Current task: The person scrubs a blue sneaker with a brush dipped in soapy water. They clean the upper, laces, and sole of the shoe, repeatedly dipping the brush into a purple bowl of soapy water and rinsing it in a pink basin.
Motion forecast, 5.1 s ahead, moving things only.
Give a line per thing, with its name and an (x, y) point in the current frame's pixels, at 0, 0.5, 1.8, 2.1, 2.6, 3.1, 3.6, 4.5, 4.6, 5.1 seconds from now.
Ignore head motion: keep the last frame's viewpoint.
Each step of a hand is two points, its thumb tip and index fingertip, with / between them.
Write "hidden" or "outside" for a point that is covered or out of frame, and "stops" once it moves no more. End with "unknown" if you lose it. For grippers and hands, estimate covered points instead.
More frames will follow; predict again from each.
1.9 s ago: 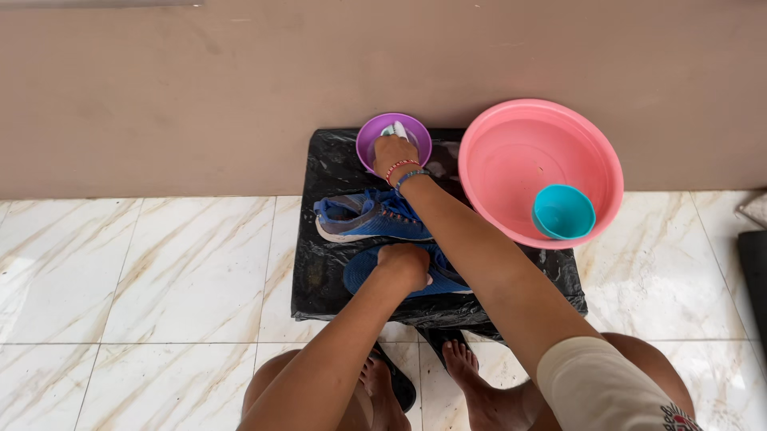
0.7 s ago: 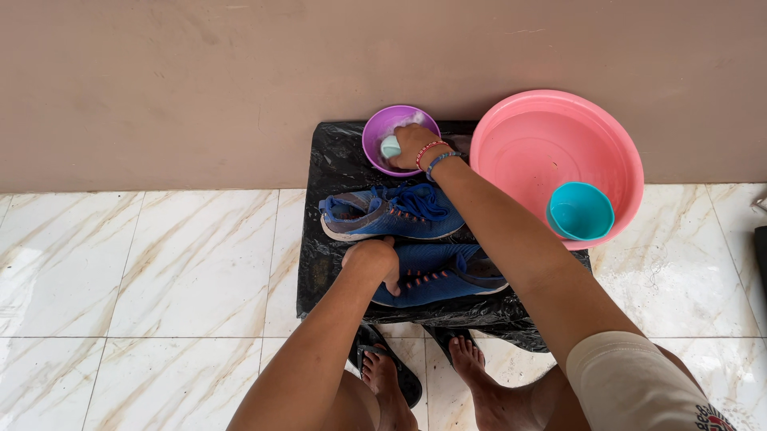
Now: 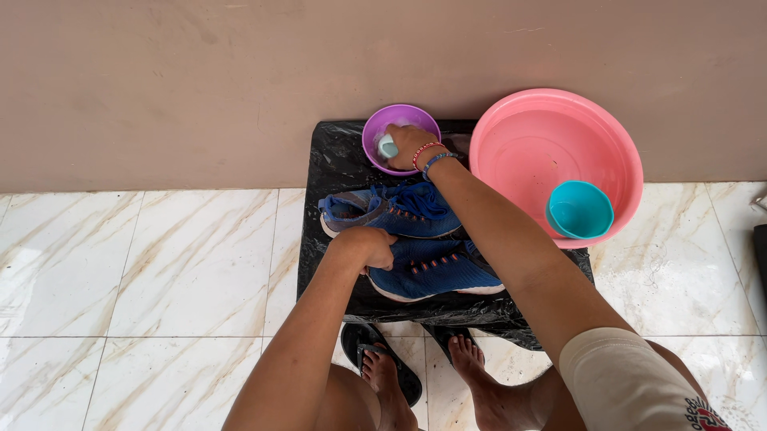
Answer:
small teal cup: (579, 210) (579, 210) (579, 210) (573, 206) (545, 183) (503, 131) (450, 100) (504, 141) (520, 159) (541, 176)
left hand: (397, 268)/(393, 241) (399, 255)/(388, 230) (410, 259)/(384, 249) (406, 257)/(389, 241) (411, 256)/(388, 237) (403, 251)/(387, 238) (403, 254)/(381, 243) (409, 277)/(395, 235) (405, 286)/(395, 231) (413, 263)/(383, 255)
right hand: (389, 161)/(388, 136) (396, 154)/(398, 129) (550, 180)/(553, 166) (575, 193)/(566, 187) (565, 181)/(566, 182) (524, 131)/(506, 117) (470, 102)/(469, 79) (537, 133)/(525, 124) (545, 149)/(547, 130) (413, 158)/(398, 125)

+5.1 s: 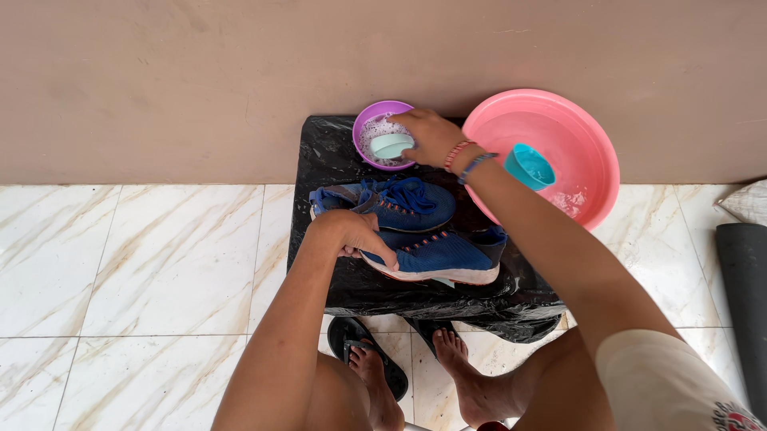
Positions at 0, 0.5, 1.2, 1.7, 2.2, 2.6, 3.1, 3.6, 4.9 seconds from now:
pale green scrub brush: (392, 145) (387, 136) (383, 140) (384, 138) (388, 130) (420, 166) (420, 228) (416, 224) (420, 240)
blue sneaker: (434, 255) (429, 250) (425, 250) (425, 250) (430, 251) (430, 245) (435, 267) (441, 258) (460, 266)
left hand: (405, 254)/(374, 247) (399, 258)/(373, 245) (397, 259)/(368, 252) (396, 260)/(368, 249) (401, 258)/(375, 225) (396, 260)/(394, 193) (401, 274)/(401, 196) (397, 258)/(400, 190) (419, 199)/(423, 179)
right hand: (404, 152)/(390, 119) (385, 153)/(385, 126) (382, 156)/(379, 129) (381, 153)/(381, 130) (372, 130)/(382, 115) (412, 166)/(410, 136) (410, 256)/(415, 209) (415, 245)/(412, 210) (418, 262)/(424, 248)

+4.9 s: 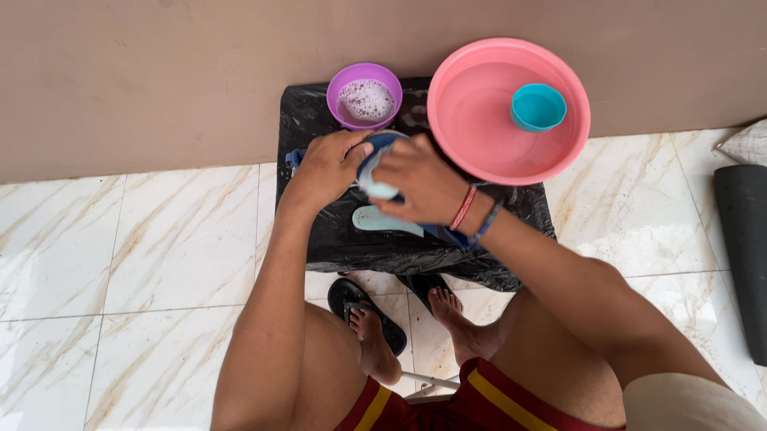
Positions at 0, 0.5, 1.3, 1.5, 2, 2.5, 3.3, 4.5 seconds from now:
pale green scrub brush: (380, 182) (406, 133) (390, 165) (392, 162) (420, 151) (454, 172) (512, 222) (490, 190)
blue sneaker: (415, 201) (413, 189) (408, 194) (411, 196) (398, 202) (402, 216) (401, 215) (371, 214)
pale blue shoe insole: (389, 220) (389, 220) (389, 220) (389, 220) (389, 220) (389, 220) (441, 233) (456, 183)
left hand: (369, 139)/(375, 121) (370, 135)/(372, 117) (357, 141)/(360, 129) (361, 147)/(363, 136) (342, 176)/(325, 177) (341, 216)/(331, 211) (414, 226)/(429, 197) (373, 214)/(386, 188)
right hand: (373, 199)/(379, 186) (390, 148)/(402, 142) (376, 177)/(386, 167) (380, 176)/(392, 164) (406, 153)/(419, 150) (440, 140)/(464, 165) (476, 239)/(477, 232) (472, 167)/(482, 165)

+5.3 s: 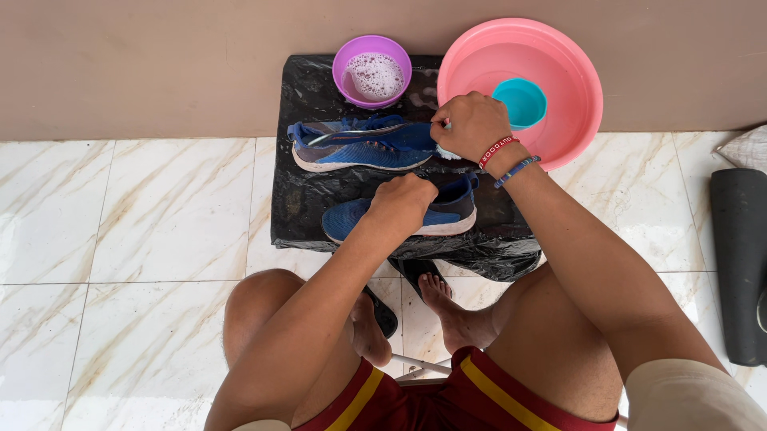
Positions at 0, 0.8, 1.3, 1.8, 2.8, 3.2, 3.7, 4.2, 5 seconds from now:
pale green scrub brush: (447, 148) (431, 130) (420, 103) (407, 75) (366, 93) (363, 85) (371, 70) (365, 210) (368, 201)
pale blue shoe insole: (369, 133) (370, 116) (345, 118) stops
left hand: (413, 212)/(427, 203) (403, 221)/(422, 219) (410, 213)/(425, 207) (425, 204)/(432, 203) (467, 260)/(430, 203) (462, 259)/(420, 201) (466, 250)/(418, 199) (474, 260)/(429, 209) (468, 263)/(428, 213)
right hand: (440, 125)/(436, 126) (433, 101)/(433, 110) (393, 123)/(398, 115) (397, 90)/(399, 57) (362, 93)/(364, 84) (355, 93)/(360, 82) (366, 67)/(373, 71) (359, 217)/(353, 211) (364, 212)/(366, 203)

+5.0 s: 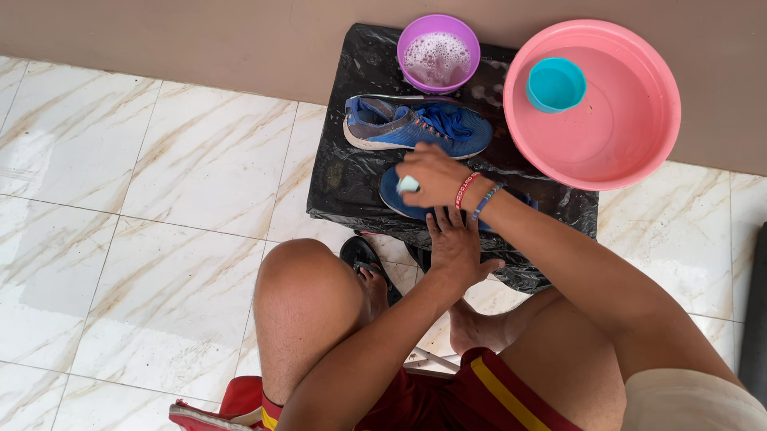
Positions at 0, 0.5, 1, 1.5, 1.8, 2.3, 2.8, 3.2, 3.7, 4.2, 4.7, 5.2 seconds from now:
pale green scrub brush: (410, 184) (404, 197) (401, 198) (406, 170) (407, 167) (395, 195) (404, 167) (398, 168) (387, 197) (400, 172) (401, 195) (398, 185)
right hand: (404, 195)/(407, 185) (398, 210)/(402, 198) (393, 210)/(405, 202) (394, 180)/(408, 170) (395, 175)/(408, 167) (384, 206)/(397, 196) (392, 173)/(407, 168) (386, 174)/(399, 168) (377, 209)/(383, 197) (389, 182)/(401, 173) (393, 207)/(405, 201) (389, 198)/(399, 190)

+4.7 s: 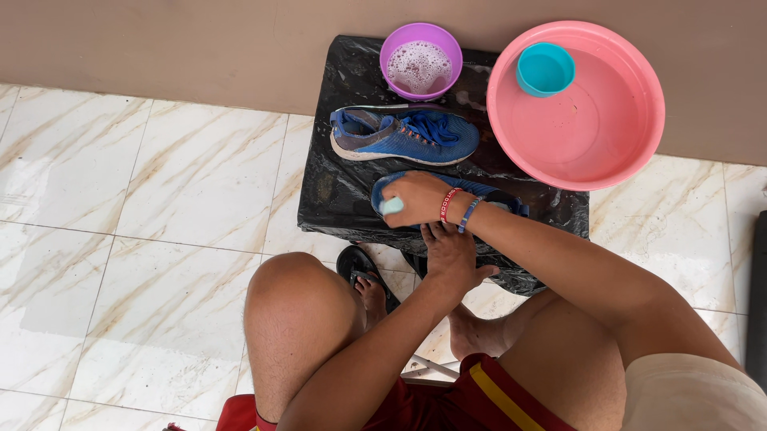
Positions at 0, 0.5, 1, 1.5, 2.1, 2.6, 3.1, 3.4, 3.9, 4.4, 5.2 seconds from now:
pale green scrub brush: (392, 206) (388, 196) (397, 180) (394, 203) (397, 198) (391, 185) (385, 203) (385, 203) (392, 176) (393, 215) (391, 211)
right hand: (384, 218)/(396, 211) (379, 210)/(390, 200) (391, 189)/(396, 181) (383, 215)/(398, 208) (388, 209)/(397, 198) (378, 195)/(394, 189) (373, 217)/(387, 206) (374, 215)/(386, 206) (382, 182)/(395, 178) (386, 229)/(399, 223) (383, 227)/(395, 213)

